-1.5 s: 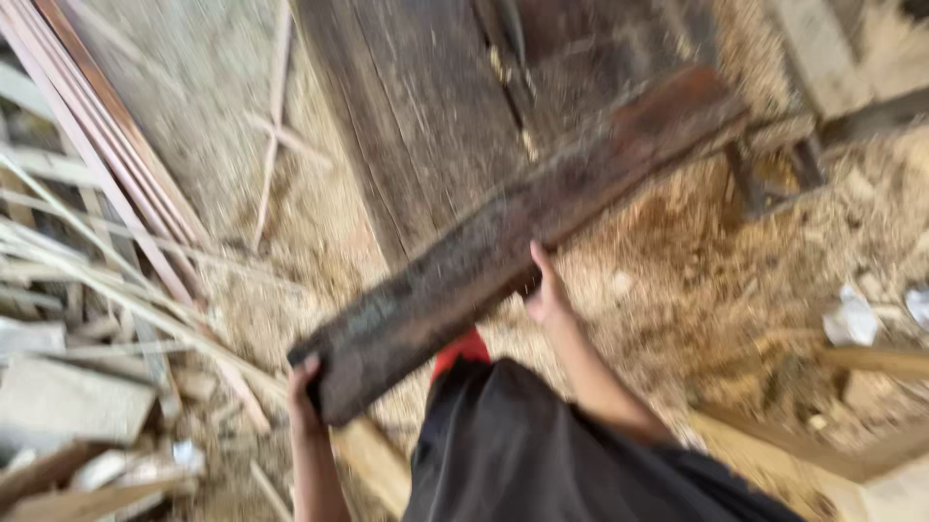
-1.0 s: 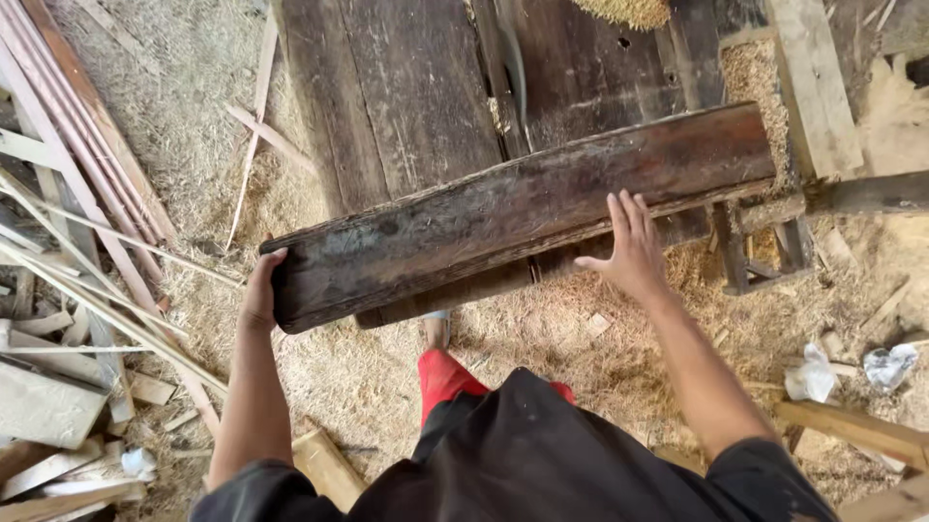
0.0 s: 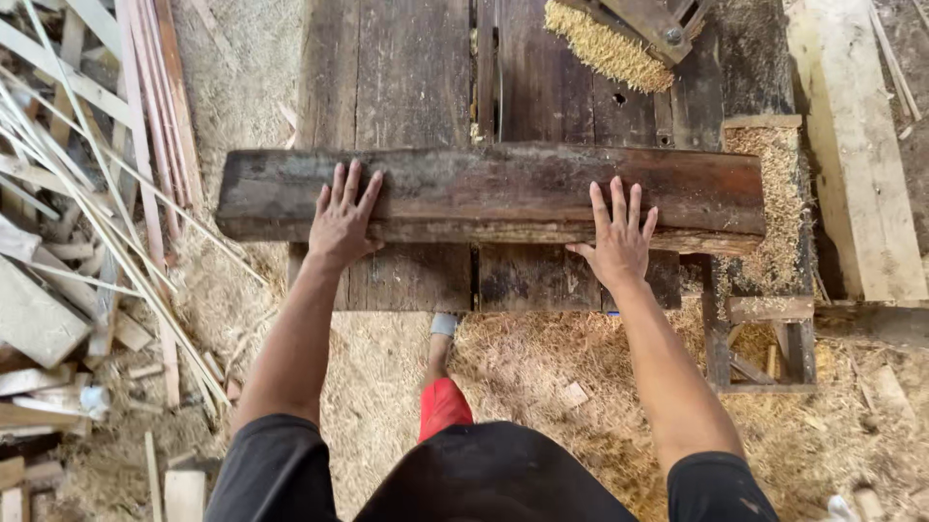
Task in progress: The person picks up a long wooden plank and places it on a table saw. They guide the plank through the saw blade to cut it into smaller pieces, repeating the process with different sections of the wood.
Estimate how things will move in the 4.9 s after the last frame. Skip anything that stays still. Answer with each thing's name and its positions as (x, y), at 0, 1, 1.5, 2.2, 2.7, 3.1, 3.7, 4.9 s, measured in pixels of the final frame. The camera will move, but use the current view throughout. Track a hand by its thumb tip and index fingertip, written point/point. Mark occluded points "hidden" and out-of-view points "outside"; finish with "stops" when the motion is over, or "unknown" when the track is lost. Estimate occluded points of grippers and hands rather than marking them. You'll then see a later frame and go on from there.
long dark wooden plank: (491, 196) (489, 172) (489, 164) (495, 169) (500, 160) (496, 156) (501, 163) (504, 155)
left hand: (378, 250)/(376, 171) (396, 225)/(387, 139) (408, 219)/(406, 142) (411, 219)/(408, 149) (414, 214)/(407, 143) (416, 209)/(410, 135) (427, 138)/(404, 132) (430, 215)/(430, 140)
right hand: (568, 250)/(594, 184) (581, 231)/(601, 160) (594, 223)/(616, 156) (598, 223)/(616, 160) (601, 215)/(614, 152) (599, 211)/(614, 147) (606, 146)/(629, 122) (574, 215)/(597, 144)

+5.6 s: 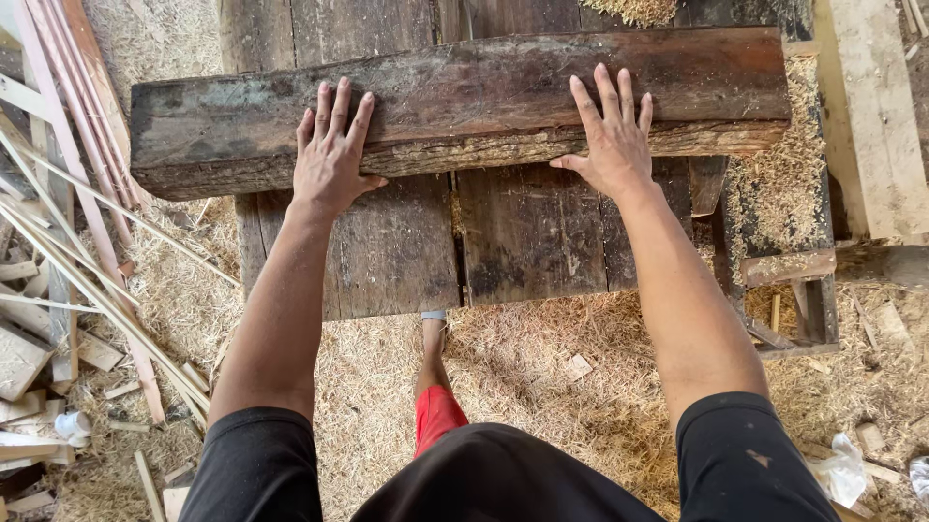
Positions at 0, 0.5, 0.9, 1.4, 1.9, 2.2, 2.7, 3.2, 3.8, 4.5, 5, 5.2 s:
long dark wooden plank: (462, 106) (460, 101) (462, 97) (464, 92) (464, 87) (464, 84) (461, 81) (462, 81) (464, 86) (463, 80) (462, 71) (462, 69)
left hand: (384, 190)/(367, 93) (383, 181)/(368, 87) (383, 184)/(366, 87) (383, 180)/(366, 81) (382, 173)/(364, 73) (382, 171)/(365, 72) (382, 167)/(366, 66) (380, 167)/(364, 67) (382, 173)/(365, 77) (380, 166)/(365, 67) (379, 158)/(364, 56) (379, 155)/(364, 53)
right hand: (553, 170)/(575, 77) (553, 165)/(576, 72) (552, 164)/(574, 72) (552, 160)/(574, 67) (553, 151)/(575, 57) (554, 150)/(575, 55) (553, 147)/(576, 52) (553, 145)/(576, 51) (552, 153)/(577, 61) (553, 146)/(574, 53) (552, 137)/(573, 41) (553, 134)/(573, 39)

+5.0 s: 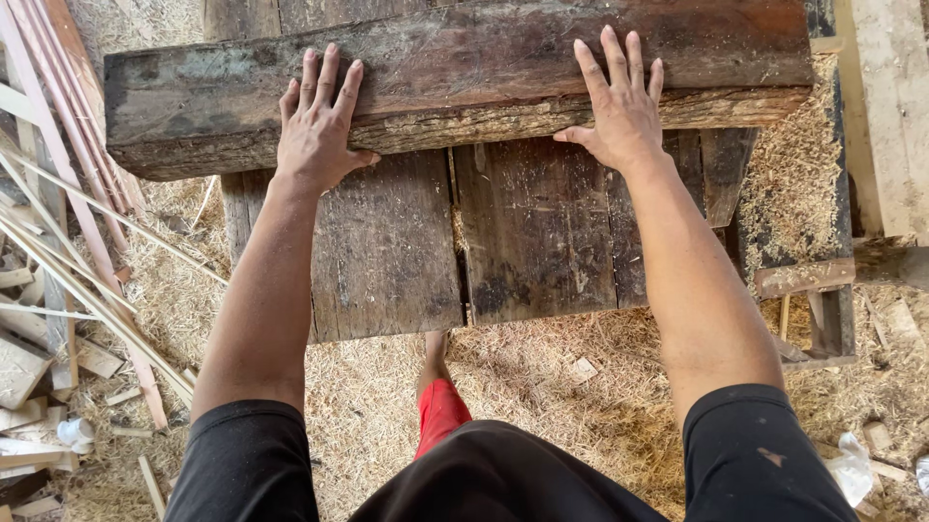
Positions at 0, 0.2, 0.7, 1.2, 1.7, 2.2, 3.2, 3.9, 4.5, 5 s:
long dark wooden plank: (460, 75) (460, 73) (466, 124) (462, 108) (458, 73) (458, 64) (470, 65) (467, 130) (460, 74) (459, 55)
left hand: (374, 168)/(355, 62) (374, 165)/(356, 59) (383, 210)/(365, 118) (378, 192)/(360, 93) (373, 162)/(355, 56) (371, 153)/(352, 46) (368, 44)/(335, 19) (401, 209)/(378, 116) (392, 161)/(369, 59) (389, 142)/(365, 35)
right hand: (556, 143)/(579, 42) (557, 140)/(579, 40) (560, 189)/(585, 97) (559, 172)/(582, 76) (558, 138)/(579, 38) (556, 132)/(580, 30) (567, 15)/outside (564, 186)/(581, 113) (565, 135)/(574, 50) (559, 115)/(571, 23)

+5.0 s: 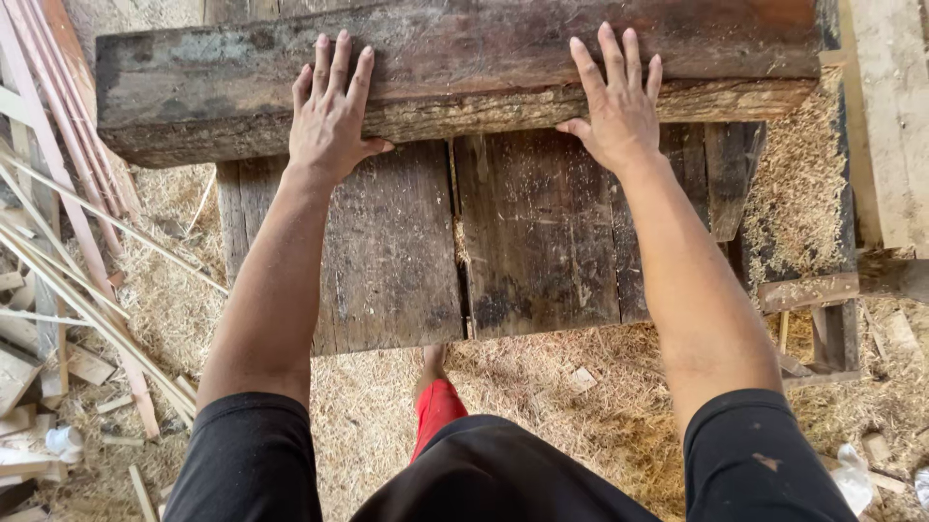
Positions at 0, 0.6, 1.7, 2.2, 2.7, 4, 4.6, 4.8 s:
long dark wooden plank: (459, 68) (460, 60) (468, 195) (469, 198) (480, 329) (478, 204) (475, 181) (472, 176)
left hand: (387, 155)/(363, 46) (398, 156)/(364, 48) (374, 249)/(345, 192) (151, 236)/(143, 238) (87, 353)/(96, 383) (383, 283)/(369, 181) (370, 257)/(364, 161) (371, 254)/(364, 157)
right hand: (560, 129)/(574, 38) (560, 125)/(575, 37) (581, 255)/(611, 194) (800, 213)/(795, 228) (892, 287)/(897, 309) (570, 274)/(600, 185) (573, 248)/(598, 162) (574, 241)/(597, 155)

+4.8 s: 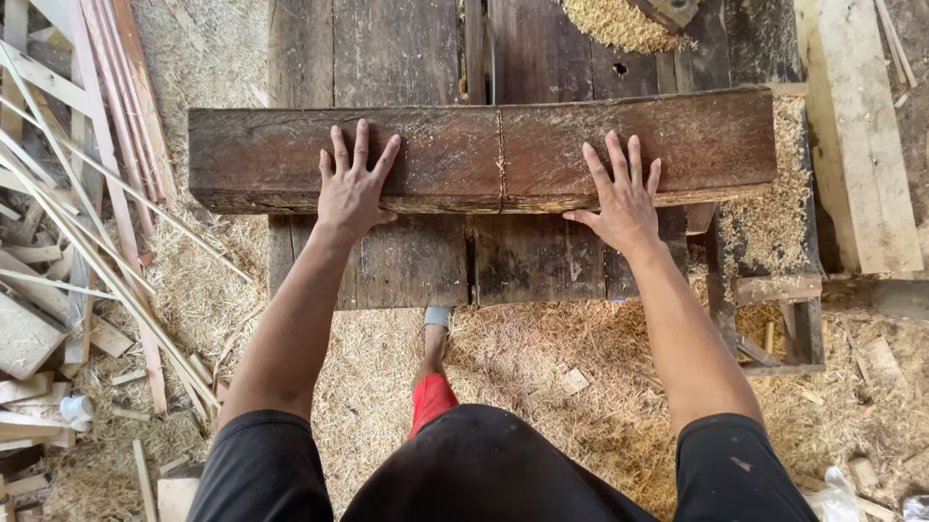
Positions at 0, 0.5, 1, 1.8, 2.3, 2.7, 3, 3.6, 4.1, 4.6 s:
long dark wooden plank: (483, 158) (486, 146) (485, 137) (482, 125) (479, 120) (478, 108) (480, 100) (469, 88) (473, 90) (472, 149)
left hand: (393, 221)/(396, 135) (393, 210)/(396, 122) (396, 203)/(399, 114) (413, 190)/(413, 107) (411, 185)/(412, 101) (410, 174)/(412, 89) (411, 167)/(412, 81) (416, 158)/(411, 69) (413, 79)/(374, 38) (434, 222)/(419, 135)
right hand: (566, 222)/(587, 146) (566, 210)/(587, 133) (565, 203)/(587, 123) (562, 191)/(582, 113) (562, 186)/(583, 110) (563, 173)/(582, 96) (561, 165)/(582, 86) (557, 153)/(579, 74) (579, 74)/(604, 35) (551, 227)/(576, 150)

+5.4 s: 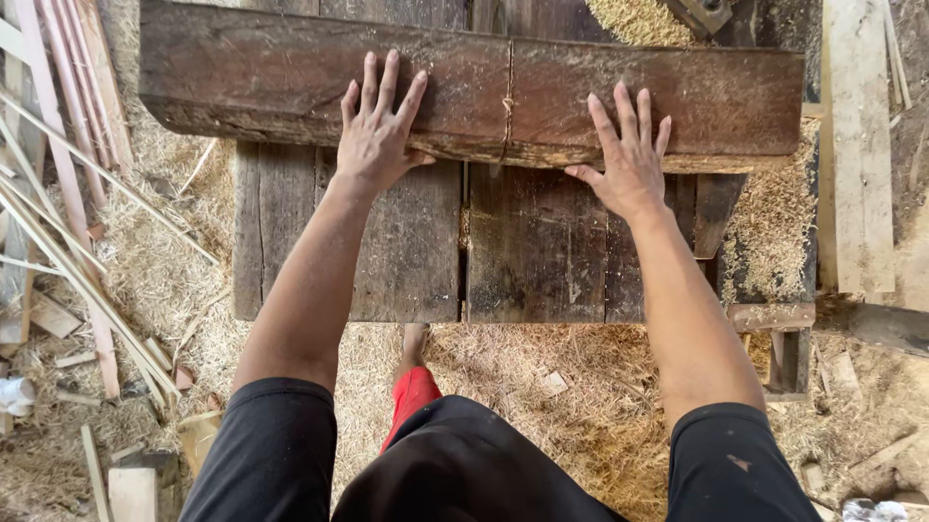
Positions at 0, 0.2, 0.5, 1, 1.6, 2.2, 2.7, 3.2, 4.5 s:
long dark wooden plank: (473, 96) (473, 81) (474, 69) hidden hidden hidden hidden hidden hidden
short reddish-brown plank piece: hidden hidden hidden (660, 64) (666, 115) (632, 299) (641, 277) (644, 284) (478, 359)
short dark brown plank piece: hidden hidden hidden (323, 28) (315, 57) (307, 213) (276, 234) (251, 231) (104, 371)
left hand: (429, 168)/(420, 72) (428, 153)/(420, 58) (431, 143)/(420, 45) (437, 115)/(421, 18) (383, 69)/(338, 6) (419, 290)/(383, 284) (436, 290)/(363, 251) (324, 298)/(325, 291) (450, 465)/(453, 427)
right hand: (568, 175)/(591, 97) (569, 160)/(592, 82) (570, 149)/(593, 69) (571, 132)/(599, 59) (620, 87)/(651, 56) (655, 282)/(682, 245) (722, 359)/(740, 350) (689, 397)/(682, 366) (508, 472)/(506, 419)

